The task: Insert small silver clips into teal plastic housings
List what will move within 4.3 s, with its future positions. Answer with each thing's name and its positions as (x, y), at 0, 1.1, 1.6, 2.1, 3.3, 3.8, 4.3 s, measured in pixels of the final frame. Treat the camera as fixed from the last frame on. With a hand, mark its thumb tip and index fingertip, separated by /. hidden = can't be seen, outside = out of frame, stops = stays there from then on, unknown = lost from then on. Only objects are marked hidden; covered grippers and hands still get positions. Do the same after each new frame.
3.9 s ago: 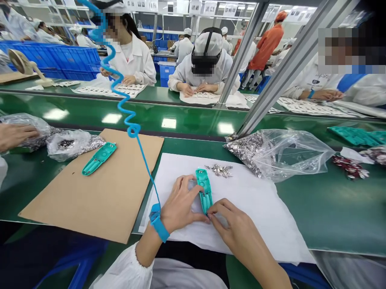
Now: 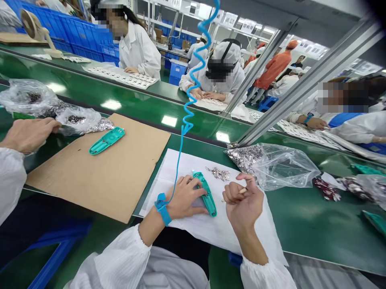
teal plastic housing: (206, 193) (205, 194) (203, 192) (201, 189) hidden (297, 208) (297, 208)
small wooden stick tool: (239, 193) (233, 209) (224, 210) hidden hidden hidden hidden
left hand: (209, 215)/(207, 196) (210, 213)/(207, 196) (208, 211)/(206, 197) (205, 205)/(206, 183) (109, 156)/(101, 146) (102, 152)/(93, 143) (113, 153)/(104, 155)
right hand: (242, 182)/(237, 184) (244, 198)/(233, 201) (235, 195)/(221, 199) (208, 192)/(212, 188) unknown

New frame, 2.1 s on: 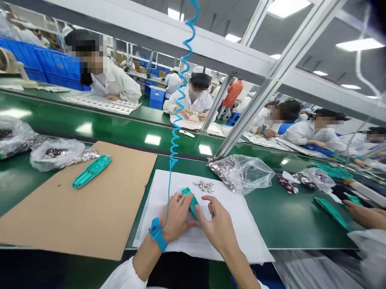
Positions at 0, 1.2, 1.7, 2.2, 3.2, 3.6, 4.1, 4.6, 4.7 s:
teal plastic housing: (192, 204) hidden (268, 207) stops
teal plastic housing: (95, 170) (95, 170) (92, 171) (95, 174) (187, 205) stops
small silver clip: hidden hidden hidden hidden (212, 193) (212, 199) (210, 198) (194, 221) (193, 222)
left hand: (198, 220)/(196, 198) (100, 186)/(89, 177) (91, 183)/(79, 174) (103, 182)/(92, 185) (187, 228)/(189, 199) (189, 230)/(189, 198) (191, 228)/(191, 199) (194, 230)/(192, 205) (194, 230)/(191, 205)

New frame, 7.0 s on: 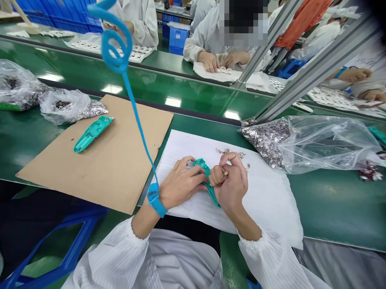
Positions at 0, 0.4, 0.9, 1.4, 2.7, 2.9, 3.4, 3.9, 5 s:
teal plastic housing: (207, 181) (204, 177) (208, 185) (208, 184) (208, 183) (209, 181) (208, 183) (208, 182) (309, 199)
small wooden stick tool: (221, 175) (219, 169) (232, 174) (224, 174) (239, 201) (230, 202) (242, 206) (227, 202) hidden
left hand: (205, 186)/(204, 183) (203, 187)/(203, 182) (206, 190)/(207, 185) (206, 190)/(206, 185) (211, 198)/(210, 185) (211, 197)/(210, 185) (212, 198)/(209, 186) (208, 197)/(208, 186) (201, 174)/(209, 166)
right hand: (222, 165)/(224, 166) (215, 169)/(218, 174) (250, 154)/(232, 158) (232, 152)/(221, 160) (257, 181)/(235, 185) (245, 182)/(228, 187) (261, 187)/(239, 191) (241, 188)/(223, 196) (301, 199)/(309, 202)

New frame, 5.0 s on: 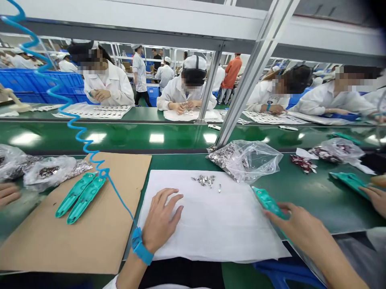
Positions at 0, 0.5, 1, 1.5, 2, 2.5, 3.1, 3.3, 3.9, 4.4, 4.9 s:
teal plastic housing: (270, 205) (273, 202) (277, 199) stops
teal plastic housing: (87, 198) (87, 198) (87, 203) (139, 202) (191, 208) stops
small silver clip: (220, 189) (220, 189) (220, 189) (217, 191) (219, 200) (217, 207) (199, 219) (198, 219) (197, 223) (201, 225) (197, 227)
left hand: (178, 206)/(183, 198) (84, 215)/(69, 208) (93, 211)/(79, 210) (144, 214)/(133, 209) (199, 228)/(190, 202) (195, 235)/(194, 205) (200, 231)/(198, 211) (198, 224)/(198, 225) (199, 229)/(196, 230) (201, 236)/(196, 211) (201, 237)/(193, 209)

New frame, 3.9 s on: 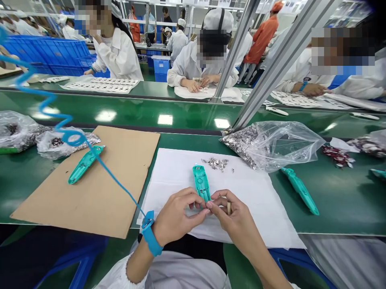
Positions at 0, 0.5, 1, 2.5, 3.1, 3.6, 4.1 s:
small wooden stick tool: (229, 208) hidden hidden (206, 183) (206, 182) hidden hidden
left hand: (208, 212)/(206, 212) (210, 218)/(205, 194) (209, 219)/(202, 191) (212, 223)/(204, 192) (212, 222)/(204, 193) (213, 223)/(204, 191) (211, 221)/(204, 188)
right hand: (209, 202)/(211, 201) (216, 212)/(210, 212) (211, 210)/(208, 216) (207, 167)/(205, 164) (205, 169)/(201, 167) (204, 175)/(204, 179) (200, 181)/(200, 187)

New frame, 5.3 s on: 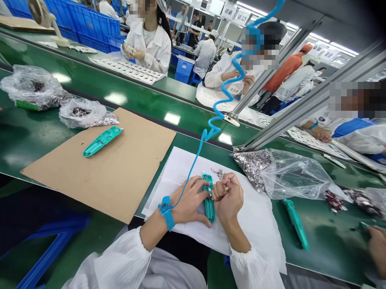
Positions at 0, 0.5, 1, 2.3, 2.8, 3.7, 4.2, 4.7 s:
teal plastic housing: (209, 197) (209, 198) (210, 198) (209, 196) (210, 195) (316, 223) (319, 224) (325, 226)
small wooden stick tool: (222, 191) (224, 190) (242, 217) (228, 216) (229, 206) hidden hidden hidden
left hand: (214, 228)/(209, 200) (215, 229)/(209, 199) (214, 230)/(214, 200) (211, 221)/(211, 200) (210, 219)/(212, 195) (210, 191)/(210, 175) (111, 159)/(100, 147) (104, 160)/(96, 155)
right hand: (225, 180)/(226, 185) (232, 178)/(229, 183) (251, 208)/(241, 204) (241, 200)/(226, 203) (215, 194)/(215, 195) (316, 230)/(321, 233) unknown

